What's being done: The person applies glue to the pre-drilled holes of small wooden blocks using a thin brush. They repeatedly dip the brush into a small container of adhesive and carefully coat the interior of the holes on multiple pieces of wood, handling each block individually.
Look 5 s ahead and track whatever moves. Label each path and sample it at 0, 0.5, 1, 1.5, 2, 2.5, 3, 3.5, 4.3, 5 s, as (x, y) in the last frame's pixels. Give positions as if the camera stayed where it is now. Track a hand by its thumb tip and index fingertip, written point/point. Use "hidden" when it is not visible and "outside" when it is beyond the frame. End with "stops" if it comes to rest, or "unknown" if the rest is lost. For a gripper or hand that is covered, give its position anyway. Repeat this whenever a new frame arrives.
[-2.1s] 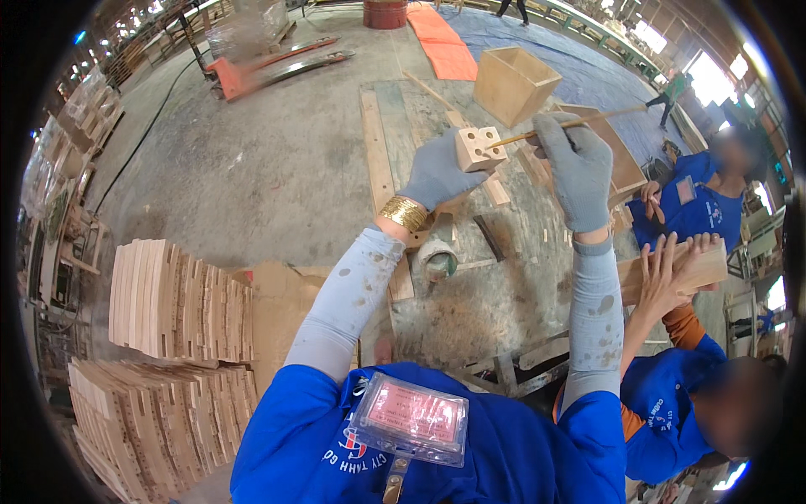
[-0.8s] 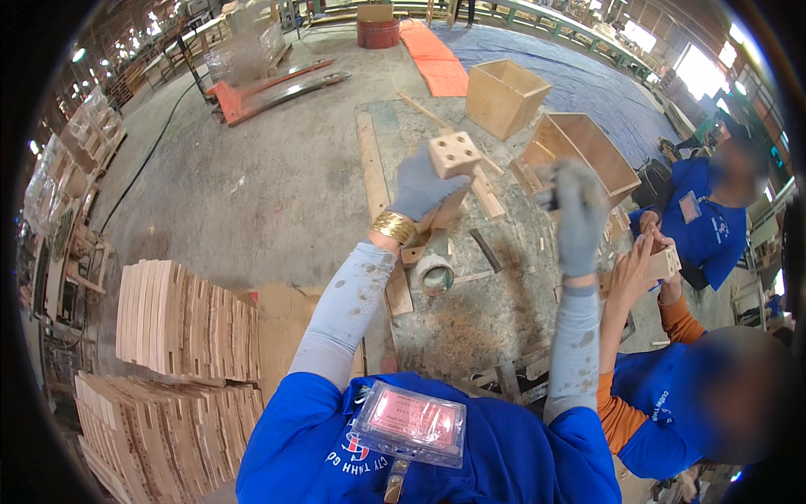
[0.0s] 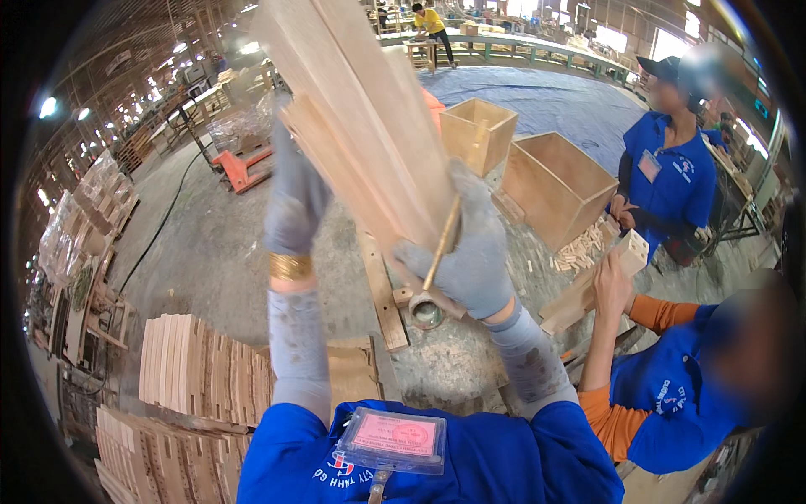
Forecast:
bundle of drilled wooden blocks: (365, 132) (353, 271) (341, 297) (341, 300) (352, 296) (362, 290) (366, 288) (362, 287) (344, 298) (354, 293)
thin wooden glue brush: (442, 242) (503, 282) (461, 324) (456, 326) (472, 315) (482, 295) (481, 294) (495, 282) (458, 324) (475, 297)
left hand: (279, 192)/(311, 115) (331, 267)/(363, 244) (305, 277)/(315, 267) (305, 280)/(315, 270) (318, 276)/(329, 270) (327, 271)/(341, 268) (332, 268)/(343, 266) (327, 268)/(339, 265) (310, 280)/(321, 278) (321, 276)/(334, 276)
right hand: (401, 247)/(456, 167) (490, 270)/(484, 253) (448, 317)/(448, 315) (453, 323)/(447, 320) (478, 312)/(471, 314) (470, 296)/(467, 292) (464, 296)/(460, 294) (497, 275)/(486, 277) (452, 320)/(447, 319) (480, 293)/(467, 295)

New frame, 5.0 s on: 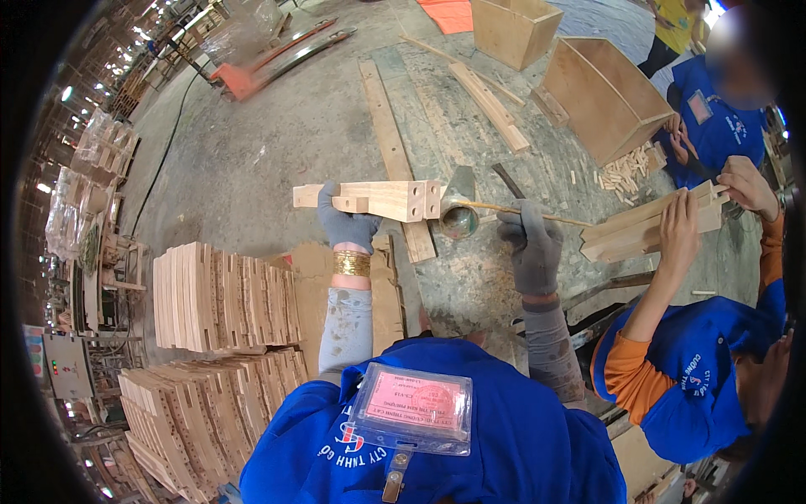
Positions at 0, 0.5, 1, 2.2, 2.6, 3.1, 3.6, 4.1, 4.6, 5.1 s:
bundle of drilled wooden blocks: (371, 199) (378, 200) (378, 197) (359, 208) (357, 209) (361, 206) (380, 206) (389, 206) (390, 207) (374, 211)
thin wooden glue brush: (523, 213) (523, 225) (529, 226) (485, 233) (483, 240) (491, 239) (530, 222) (528, 225) (543, 220) (500, 228)
left hand: (331, 182)/(346, 179) (338, 181)/(353, 178) (337, 179)/(350, 176) (316, 192)/(332, 189) (313, 195)/(331, 190) (316, 194)/(335, 189) (340, 190)/(356, 185) (348, 187)/(363, 182) (347, 188)/(362, 184) (331, 196)/(349, 191)
right hand: (529, 208)/(512, 208) (506, 221)/(499, 221) (507, 221)/(500, 219) (477, 230)/(474, 229) (478, 239)/(475, 238) (490, 244)/(484, 234) (529, 218)/(520, 209) (512, 224)/(508, 219) (544, 216)/(521, 226) (492, 224)/(489, 224)

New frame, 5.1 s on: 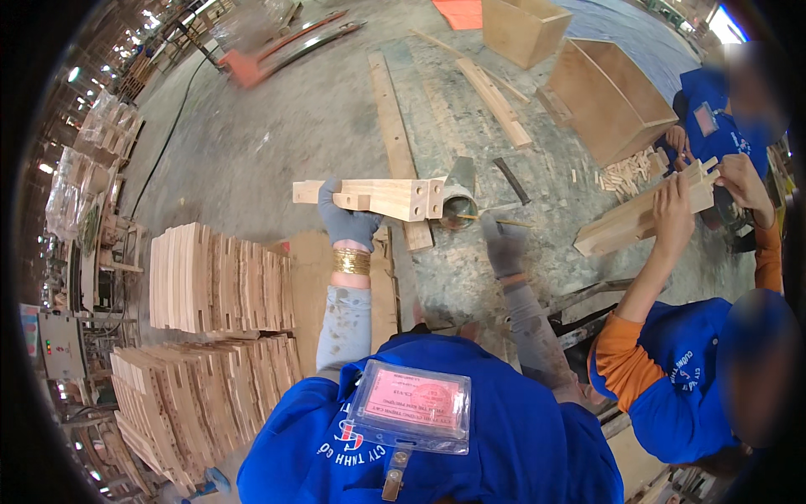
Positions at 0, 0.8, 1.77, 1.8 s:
thin wooden glue brush: (497, 220) (484, 221) (515, 224) (514, 225)

